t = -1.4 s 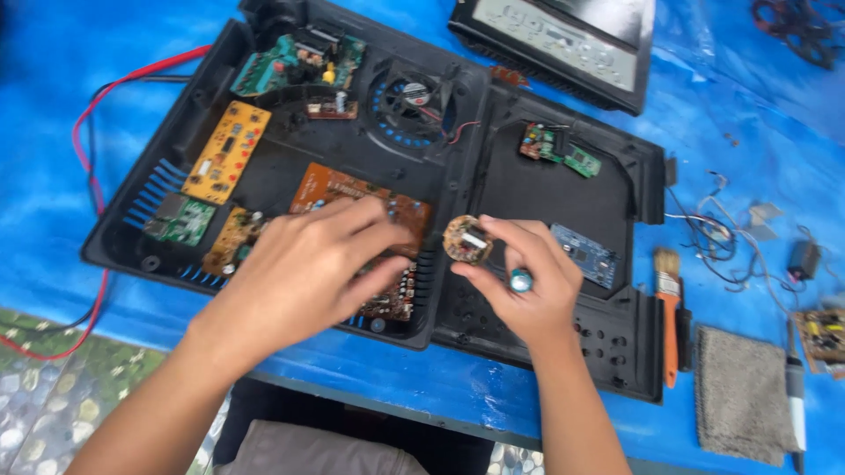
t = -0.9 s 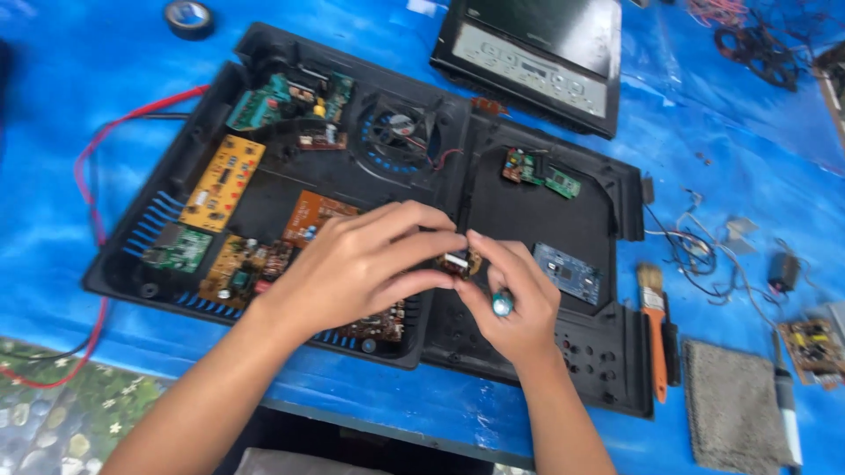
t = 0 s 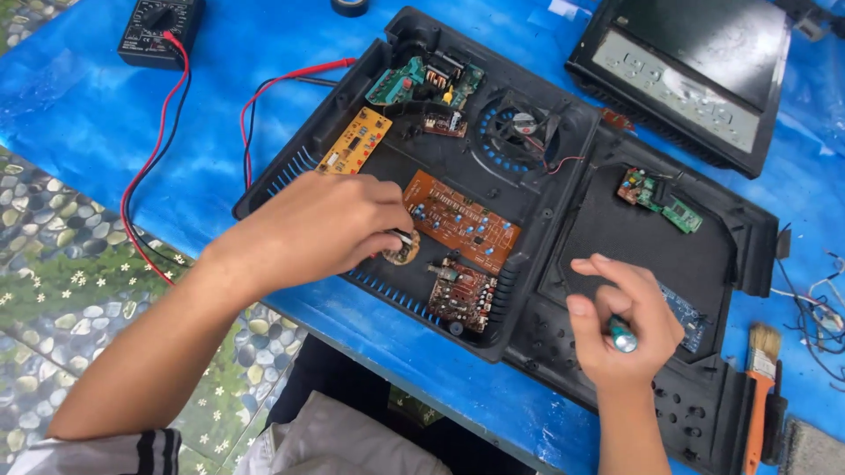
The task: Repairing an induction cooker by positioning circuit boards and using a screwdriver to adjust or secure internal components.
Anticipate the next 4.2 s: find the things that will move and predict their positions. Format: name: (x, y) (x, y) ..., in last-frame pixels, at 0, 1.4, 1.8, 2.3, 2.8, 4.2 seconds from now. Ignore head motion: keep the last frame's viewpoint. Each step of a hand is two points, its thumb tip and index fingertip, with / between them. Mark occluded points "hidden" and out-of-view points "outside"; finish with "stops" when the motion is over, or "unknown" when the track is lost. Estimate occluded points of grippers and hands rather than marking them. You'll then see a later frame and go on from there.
small round brown circuit board: (401, 244) (413, 290) (413, 288) (414, 287) (407, 275) (392, 272)
left hand: (394, 240)/(400, 235) (419, 283)/(408, 287) (414, 275)/(402, 281) (410, 287)/(404, 280) (406, 269)/(406, 269) (390, 285)/(397, 270)

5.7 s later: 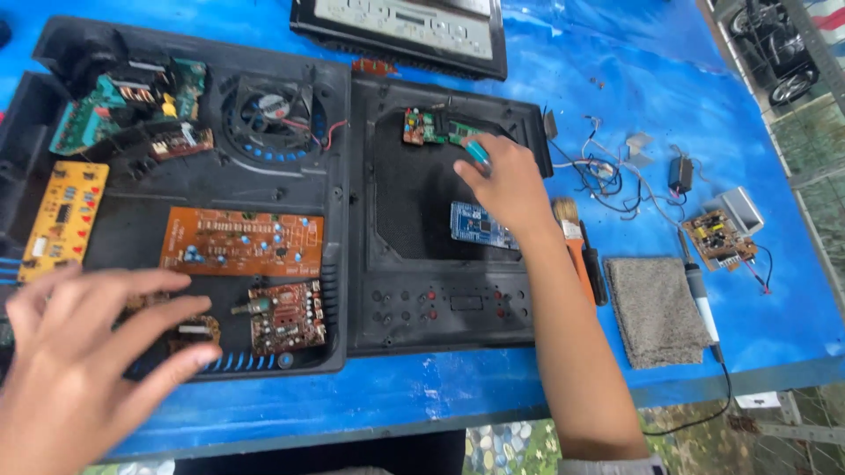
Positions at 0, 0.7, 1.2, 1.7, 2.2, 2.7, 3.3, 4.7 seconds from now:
teal tester screwdriver: (479, 154) (427, 117) (286, 223) (204, 278) (199, 283) (203, 287) (205, 285) (213, 278)
small rectangular circuit board with olive-green underside: (420, 127) (410, 121) (244, 235) (181, 290) (177, 297) (180, 301) (182, 301) (190, 295)
left hand: (213, 352)/(203, 305) (106, 406)/(156, 363) outside/(72, 381) outside/(64, 384) outside/(66, 385) outside/(69, 393) outside/(70, 393) outside/(66, 388)
right hand: (457, 164)/(464, 144) (406, 136)/(418, 111) (246, 252)/(222, 226) (204, 301)/(165, 288) (200, 304)/(164, 295) (199, 309)/(164, 297) (199, 307)/(166, 298) (206, 303)/(202, 286)

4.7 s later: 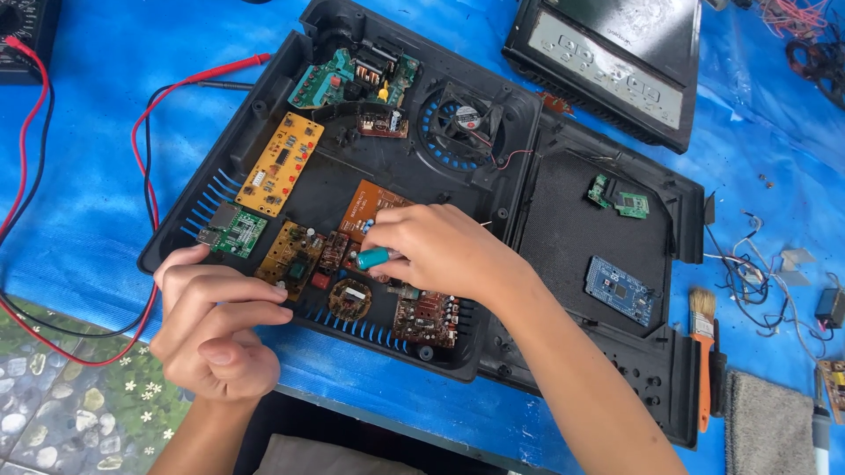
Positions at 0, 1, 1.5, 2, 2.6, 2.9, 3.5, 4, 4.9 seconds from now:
teal tester screwdriver: (385, 255) (383, 256) (382, 258) (383, 253) (412, 226) (437, 213) (634, 299) (711, 325) (744, 347)
small rectangular circuit board with olive-green underside: (362, 263) (360, 262) (360, 264) (361, 262) (379, 241) (392, 243) (578, 311) (672, 333) (607, 335)
left hand: (209, 349)/(286, 315) (213, 350)/(289, 315) (211, 352)/(290, 317) (215, 349)/(289, 317) (219, 347)/(292, 315) (219, 347)/(292, 315) (331, 341)/(345, 317) (651, 352)/(749, 299) (595, 365)/(631, 312)
right hand: (375, 275)/(372, 258) (381, 276)/(378, 259) (381, 276)/(376, 260) (383, 271)/(376, 258) (393, 252)/(398, 242) (409, 250)/(395, 243) (593, 318)/(583, 296) (657, 331)/(667, 292) (837, 353)/(805, 320)

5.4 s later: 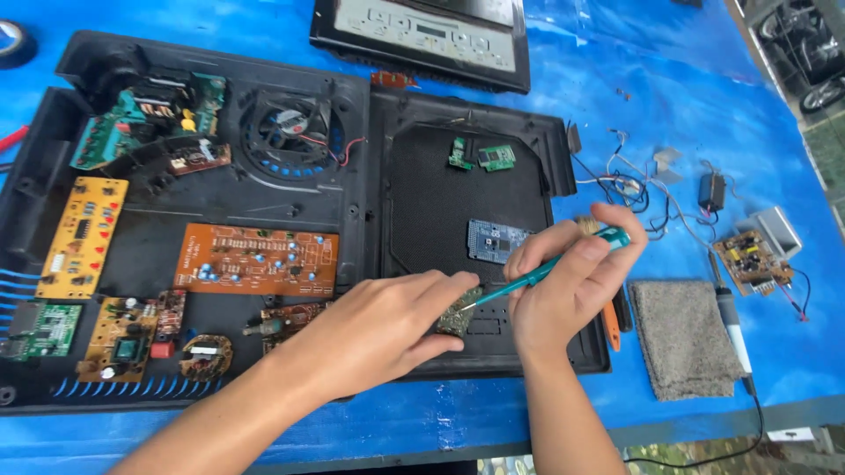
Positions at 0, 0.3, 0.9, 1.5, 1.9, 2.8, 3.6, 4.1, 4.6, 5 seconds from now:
teal tester screwdriver: (544, 270) (519, 254) (548, 212) (485, 190) (506, 190) (477, 186) (506, 228) (500, 235) (490, 229) (499, 226)
small rectangular circuit board with olive-green underside: (457, 310) (461, 318) (440, 274) (447, 283) (449, 288) (429, 262) (415, 265) (419, 264) (437, 298) (443, 304)
left hand: (457, 347)/(475, 283) (461, 351)/(481, 290) (447, 314)/(463, 233) (453, 323)/(456, 247) (460, 327)/(458, 254) (443, 296)/(437, 227) (426, 296)/(417, 232) (438, 299)/(414, 230) (447, 334)/(442, 266) (452, 339)/(450, 271)
right hand: (595, 242)/(589, 215) (560, 201)/(543, 168) (632, 162)/(609, 97) (527, 105)/(480, 68) (560, 128)/(517, 77) (520, 124)/(479, 98) (492, 226)/(484, 230) (487, 233)/(480, 230) (476, 224)/(467, 238) (495, 221)/(471, 232)

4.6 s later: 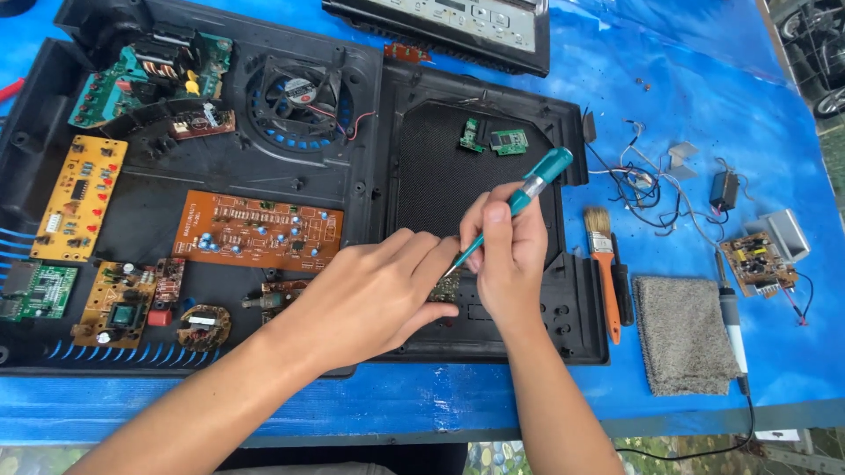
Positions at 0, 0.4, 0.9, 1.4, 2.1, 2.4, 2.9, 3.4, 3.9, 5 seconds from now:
teal tester screwdriver: (507, 211) (516, 208) (530, 213) (549, 218) (549, 245) (544, 230) (534, 232) (551, 237) (545, 229) (555, 234)
small rectangular circuit board with olive-green underside: (445, 280) (451, 285) (457, 281) (451, 268) (431, 244) (435, 244) (431, 243) (437, 246) (437, 244) (464, 281)
left hand: (453, 316)/(453, 247) (457, 322)/(461, 253) (465, 316)/(461, 245) (470, 303)/(449, 233) (466, 273)/(414, 222) (466, 274)/(418, 220) (465, 268)/(413, 220) (466, 277)/(422, 221) (467, 278)/(427, 216) (478, 320)/(467, 248)
right hand: (493, 205)/(482, 219) (513, 203)/(486, 213) (530, 210)/(505, 221) (544, 209)/(527, 215) (529, 233)/(532, 237) (535, 213)/(503, 242) (529, 216)/(519, 227) (535, 226)/(527, 233) (534, 216)/(523, 224) (568, 222)/(523, 218)

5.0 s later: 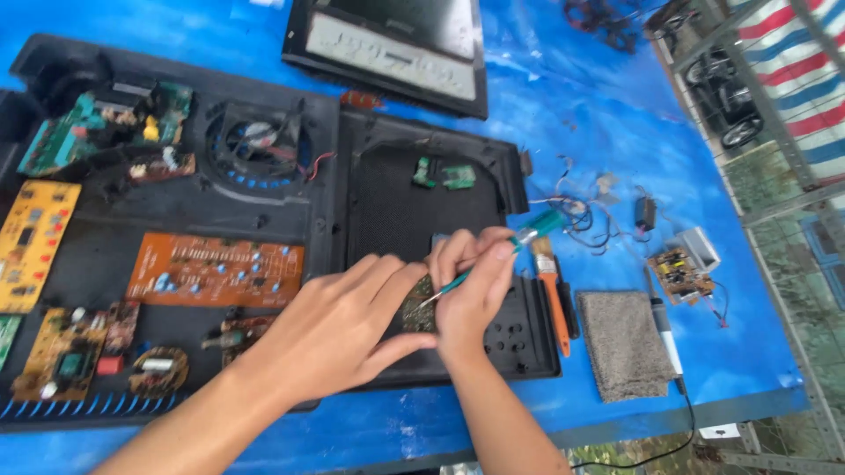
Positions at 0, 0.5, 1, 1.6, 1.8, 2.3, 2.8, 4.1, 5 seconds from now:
teal tester screwdriver: (492, 257) (487, 252) (479, 250) (472, 245) (472, 246) (475, 247) (483, 251) (474, 248) (474, 245)
right hand: (502, 247)/(465, 245) (491, 233)/(460, 248) (480, 231)/(454, 253) (468, 229)/(446, 250) (466, 228)/(446, 250) (472, 230)/(450, 247) (487, 234)/(461, 255) (473, 226)/(451, 255) (479, 227)/(456, 257)

